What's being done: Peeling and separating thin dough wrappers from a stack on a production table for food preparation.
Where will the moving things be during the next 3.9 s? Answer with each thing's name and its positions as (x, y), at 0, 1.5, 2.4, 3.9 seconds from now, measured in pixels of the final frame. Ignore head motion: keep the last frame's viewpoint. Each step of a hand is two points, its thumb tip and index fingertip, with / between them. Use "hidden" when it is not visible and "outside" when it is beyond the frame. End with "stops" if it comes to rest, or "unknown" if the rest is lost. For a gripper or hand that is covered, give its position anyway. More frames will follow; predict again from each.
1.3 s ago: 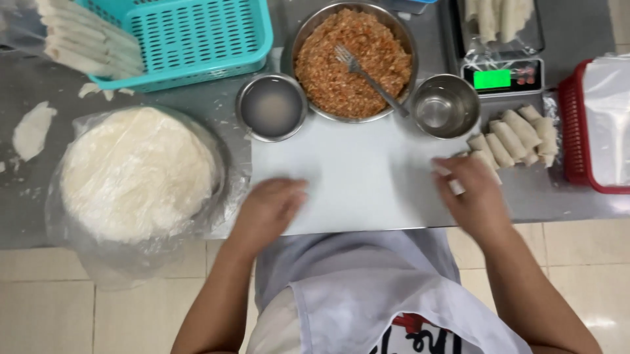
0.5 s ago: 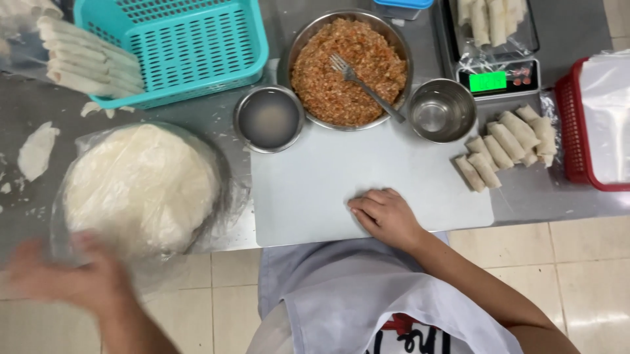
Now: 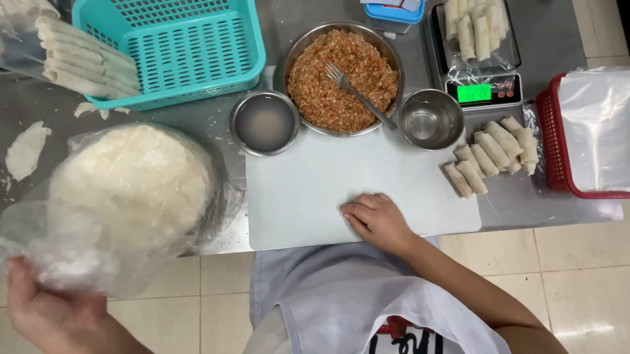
clear plastic bag of wrappers: (113, 216) (181, 219) (185, 222) (165, 225)
left hand: (17, 255)/(23, 230) (291, 328)/(299, 311) (279, 237)/(270, 223) (161, 178)/(120, 157)
right hand: (348, 214)/(342, 211) (322, 243)/(318, 193) (335, 294)/(329, 292) (306, 279)/(296, 277)

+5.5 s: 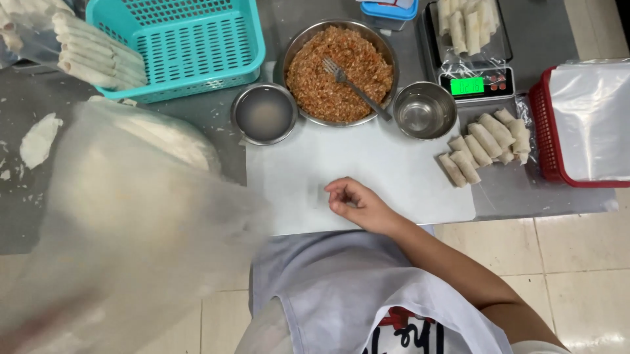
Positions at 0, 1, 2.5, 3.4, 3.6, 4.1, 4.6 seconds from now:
clear plastic bag of wrappers: (133, 226) (132, 215) (142, 208) stops
left hand: outside/(26, 319) (90, 230)/(52, 236) (325, 196)/(310, 185) stops
right hand: (333, 208)/(327, 191) (362, 212)/(364, 186) (334, 180)/(342, 153) (338, 183)/(340, 167) stops

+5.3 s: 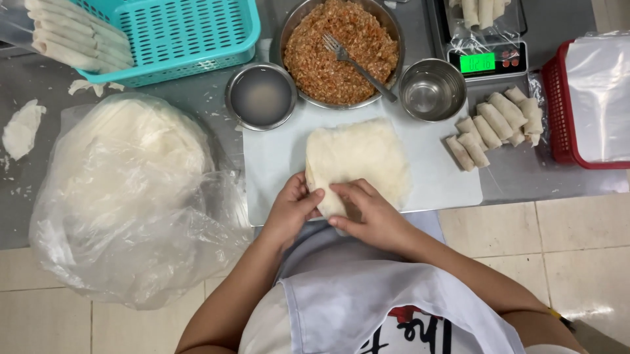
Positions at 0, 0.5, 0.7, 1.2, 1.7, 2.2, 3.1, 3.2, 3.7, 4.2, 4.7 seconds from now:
small stack of dough wrappers: (356, 167) (352, 165) (351, 166) (355, 165) (356, 164) (348, 173) (354, 185) (348, 183) (354, 180) stops
left hand: (324, 191)/(320, 175) (334, 187)/(310, 161) (341, 197)/(311, 164) (333, 195)/(321, 164) (342, 201)/(319, 164) (319, 209)/(306, 168) (320, 196)/(314, 169) (317, 190)/(308, 163) (325, 193)/(315, 163) (325, 193)/(312, 162) (321, 189)/(310, 160)
right hand: (333, 217)/(332, 188) (348, 198)/(343, 180) (350, 195)/(340, 185) (343, 202)/(342, 178) (347, 195)/(338, 182) (348, 169)/(347, 164) (339, 161)/(346, 164) (337, 167)/(343, 161) (326, 177)/(335, 180) (325, 177)/(334, 178) (328, 179)/(329, 178)

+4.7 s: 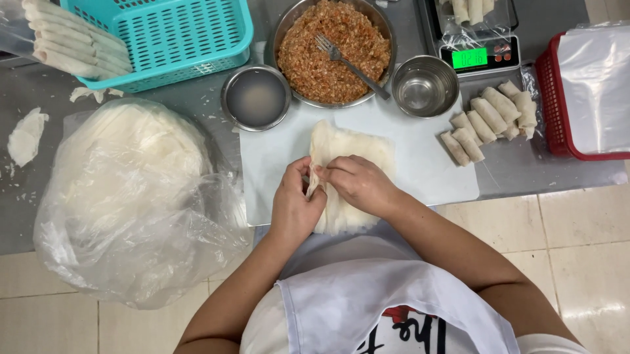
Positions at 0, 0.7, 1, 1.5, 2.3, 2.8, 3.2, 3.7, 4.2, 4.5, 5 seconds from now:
small stack of dough wrappers: (350, 178) (351, 179) (352, 170) (347, 173) (330, 177) (331, 175) (332, 167) (328, 179) (334, 172) (339, 177) (333, 181)
left hand: (319, 188)/(308, 160) (322, 191)/(313, 162) (320, 190)/(315, 160) (324, 184)/(312, 155) (300, 172)/(295, 152) (304, 171)/(300, 156) (309, 165)/(311, 166) (296, 160)/(314, 161) (321, 188)/(316, 185) (321, 186)/(321, 183) (316, 181)/(318, 172)
right hand: (325, 177)/(327, 176) (331, 174)/(324, 171) (349, 156)/(344, 153) (328, 176)/(329, 173) (344, 151)/(341, 147) (336, 161)/(337, 156) (338, 159)/(352, 150) (323, 172)/(326, 143) (324, 168)/(310, 157) (333, 159)/(320, 156) (334, 158)/(317, 153)

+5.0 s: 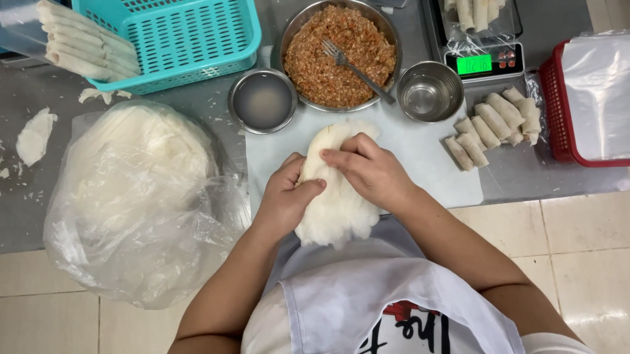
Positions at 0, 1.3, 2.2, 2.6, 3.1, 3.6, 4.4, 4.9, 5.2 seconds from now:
small stack of dough wrappers: (339, 183) (340, 187) (341, 169) (331, 171) (301, 156) (286, 175) (264, 177) stops
single thin dough wrapper: hidden hidden hidden hidden (389, 136) (492, 133) (379, 175) (373, 175) (373, 175)
left hand: (322, 183)/(324, 175) (320, 173)/(319, 187) (332, 171)/(326, 156) (315, 167)/(311, 156) (276, 156)/(271, 156) (263, 173)/(257, 163) (298, 197)/(291, 186) (327, 214)/(332, 179) (316, 156)/(312, 140)
right hand: (340, 160)/(323, 156) (341, 158)/(328, 151) (357, 145)/(351, 144) (372, 143)/(363, 138) (407, 118)/(415, 126) (525, 120)/(530, 123) (416, 156)/(421, 146) (387, 181)/(390, 172) (386, 180)/(390, 173)

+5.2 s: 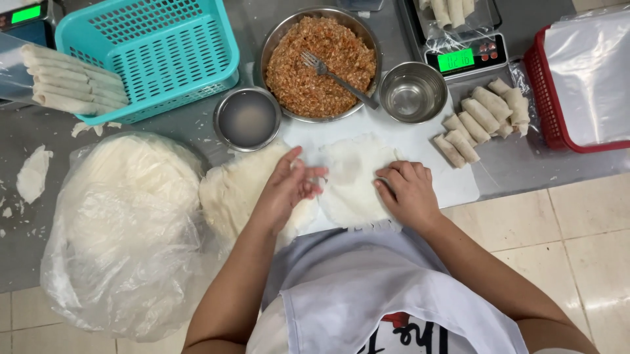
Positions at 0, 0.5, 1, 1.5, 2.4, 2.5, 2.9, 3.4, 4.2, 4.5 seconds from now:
left hand: (301, 168)/(298, 152) (357, 235)/(357, 216) (349, 227)/(351, 220) (341, 229)/(341, 218) (339, 227)/(345, 206) (340, 225)/(346, 207) (349, 230)/(359, 217) (349, 230)/(355, 208) (346, 225)/(353, 209) (346, 224)/(353, 209)
right hand: (377, 184)/(380, 176) (396, 122)/(403, 105) (406, 103)/(414, 80) (327, 203)/(323, 162) (398, 108)/(411, 108) (404, 105)/(414, 107) (426, 88)/(435, 91) (338, 177)/(334, 150) (340, 187)/(343, 149) (336, 178)/(334, 143)

